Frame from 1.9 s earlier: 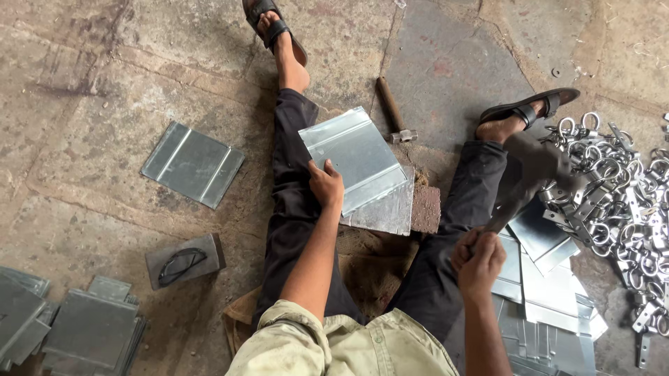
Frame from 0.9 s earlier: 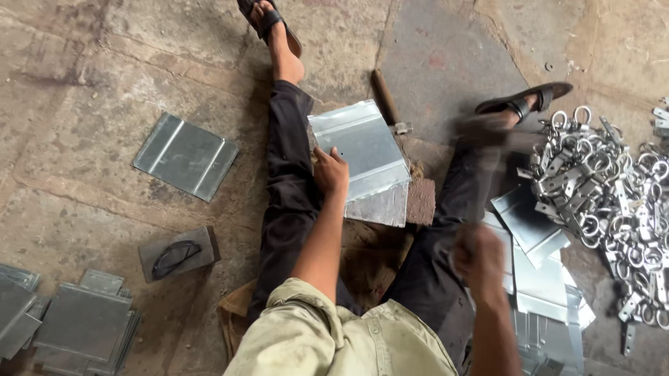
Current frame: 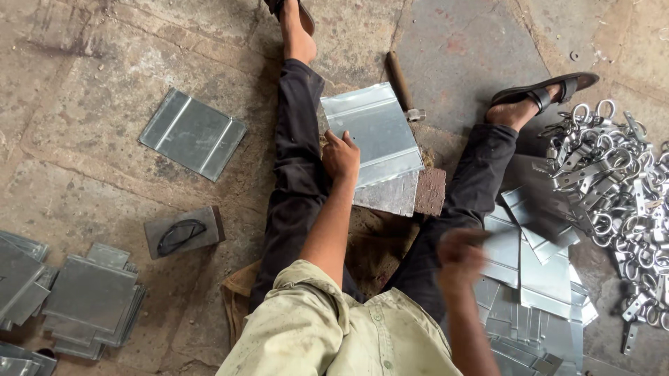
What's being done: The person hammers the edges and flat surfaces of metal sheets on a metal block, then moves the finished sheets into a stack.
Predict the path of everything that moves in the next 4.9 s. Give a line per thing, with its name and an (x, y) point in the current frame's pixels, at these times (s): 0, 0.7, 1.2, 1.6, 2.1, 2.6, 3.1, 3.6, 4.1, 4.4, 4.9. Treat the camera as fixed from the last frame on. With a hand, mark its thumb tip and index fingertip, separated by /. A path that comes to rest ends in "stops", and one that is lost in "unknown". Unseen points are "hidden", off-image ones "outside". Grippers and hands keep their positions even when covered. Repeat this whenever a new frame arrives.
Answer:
ball-peen hammer with gray handle: (512, 225) (424, 210) (564, 262) (562, 201) (436, 192) (411, 209) (550, 264) (521, 238) (470, 210) (386, 204) (420, 191)
right hand: (478, 253)/(457, 243) (431, 234)/(421, 240) (492, 267)/(473, 255) (507, 251)/(479, 250) (443, 237)/(429, 250) (418, 242)/(418, 247) (473, 266)/(456, 256) (466, 263)/(443, 260) (446, 257)/(431, 259) (396, 240)/(397, 251) (417, 234)/(412, 248)

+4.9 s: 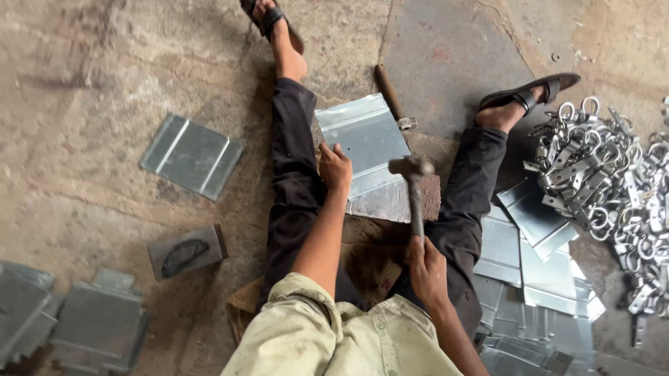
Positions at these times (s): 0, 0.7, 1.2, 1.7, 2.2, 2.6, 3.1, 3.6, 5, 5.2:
ribbed galvanized metal sheet: (365, 146) (354, 203) (368, 176) (359, 167) (361, 162) (366, 145) (369, 149) (374, 153) (362, 159) (360, 159)
ball-peen hammer with gray handle: (416, 203) (460, 240) (455, 239) (454, 236) (444, 235) (412, 238) (588, 345) (538, 221) (608, 273) (641, 337)
left hand: (337, 151)/(327, 149) (342, 161)/(342, 155) (327, 185)/(305, 177) (298, 150)/(281, 149) (334, 158)/(318, 153) (350, 148)/(329, 146) (348, 151)/(334, 148) (350, 152)/(337, 149) (342, 158)/(325, 157) (339, 159)/(320, 158)
right hand: (416, 244)/(413, 259) (456, 267)/(447, 282) (448, 265)/(441, 281) (446, 262)/(440, 280) (442, 260)/(434, 276) (412, 268)/(411, 285) (541, 331)/(501, 288) (517, 276)/(490, 275) (575, 299)/(535, 270) (573, 303)/(530, 268)

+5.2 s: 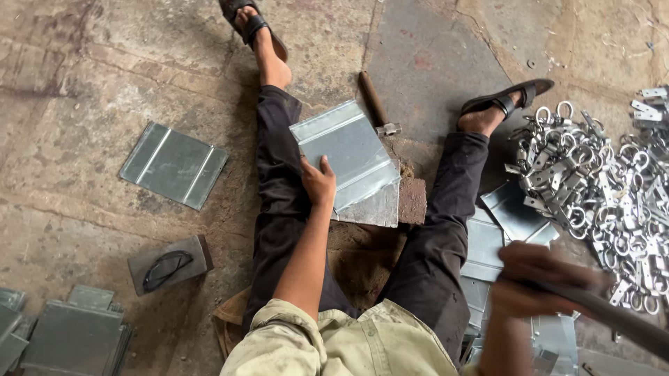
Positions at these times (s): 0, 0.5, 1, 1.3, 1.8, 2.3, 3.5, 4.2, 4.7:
ball-peen hammer with gray handle: (617, 319) (590, 252) (430, 202) (599, 240) (540, 199) (427, 204) (434, 223) (421, 223) (473, 224)
right hand: (554, 290)/(513, 258) (547, 260)/(510, 250) (439, 234)/(427, 247) (520, 248)/(494, 240) (512, 240)/(488, 243) (431, 241)/(422, 250) (416, 256)/(415, 262) (420, 249)/(418, 253) (431, 255)/(423, 255)

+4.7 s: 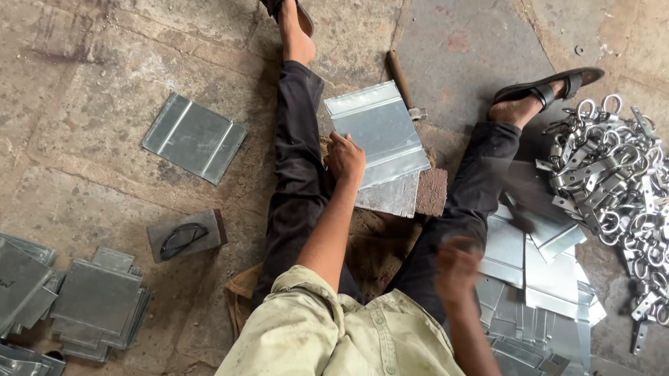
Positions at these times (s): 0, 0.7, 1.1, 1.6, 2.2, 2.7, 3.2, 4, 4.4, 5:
ball-peen hammer with gray handle: (497, 217) (410, 211) (561, 249) (566, 239) (570, 244) (468, 201) (477, 204) (459, 197) (462, 204) (408, 204)
right hand: (448, 244)/(439, 243) (423, 237)/(420, 243) (489, 263)/(470, 252) (511, 276)/(484, 268) (502, 274)/(482, 263) (453, 252)/(438, 257) (455, 252)/(440, 256) (447, 237)/(440, 249) (447, 239)/(440, 246) (416, 236)/(420, 249)

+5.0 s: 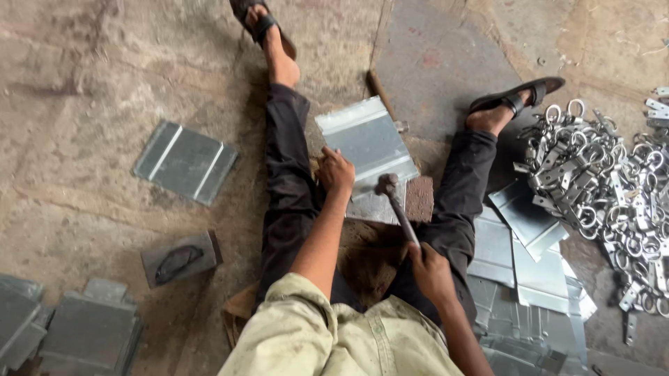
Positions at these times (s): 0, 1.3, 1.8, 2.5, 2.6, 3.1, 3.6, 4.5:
ribbed galvanized metal sheet: (367, 148) (363, 180) (353, 202) (352, 197) (351, 197) (348, 195) (349, 187) (345, 186)
ball-peen hammer with gray handle: (401, 216) (443, 226) (435, 220) (460, 195) (448, 205) (430, 201) (438, 206) (422, 221)
left hand: (340, 154)/(333, 156) (325, 162)/(296, 140) (327, 208)/(299, 201) (326, 201)/(299, 197) (326, 201)/(300, 198) (321, 196)/(297, 195) (323, 191)/(294, 189) (319, 188)/(293, 189)
right hand: (411, 246)/(416, 259) (431, 256)/(427, 261) (431, 245)/(425, 255) (456, 231)/(442, 242) (446, 233)/(436, 238) (428, 228)/(424, 240) (440, 238)/(430, 248) (424, 250)/(419, 260)

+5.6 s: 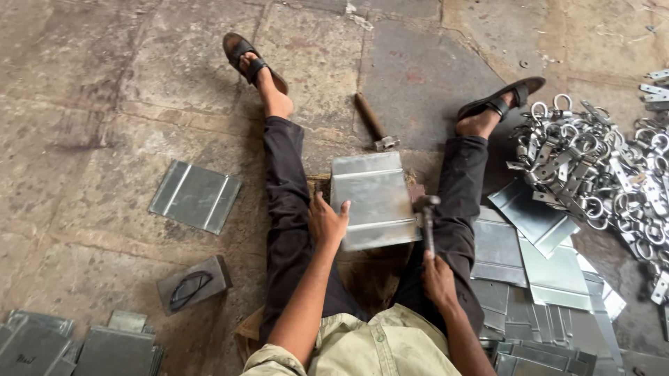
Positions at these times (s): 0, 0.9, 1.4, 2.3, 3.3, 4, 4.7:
ribbed galvanized metal sheet: (374, 202) (350, 154) (351, 159) (349, 156) (347, 150) (346, 147) (338, 158)
ball-peen hammer with gray handle: (428, 228) (443, 207) (420, 188) (412, 205) (390, 198) (382, 203) (428, 200)
left hand: (350, 200)/(322, 192) (335, 166)/(321, 169) (336, 168)/(320, 172) (336, 168)/(321, 172) (327, 166)/(322, 170) (324, 167)/(321, 169) (311, 169)/(308, 170)
right hand: (428, 252)/(423, 266) (438, 241)/(430, 251) (423, 216)/(420, 228) (408, 225)/(406, 233) (394, 229)/(396, 241) (391, 227)/(395, 234) (426, 223)/(423, 243)

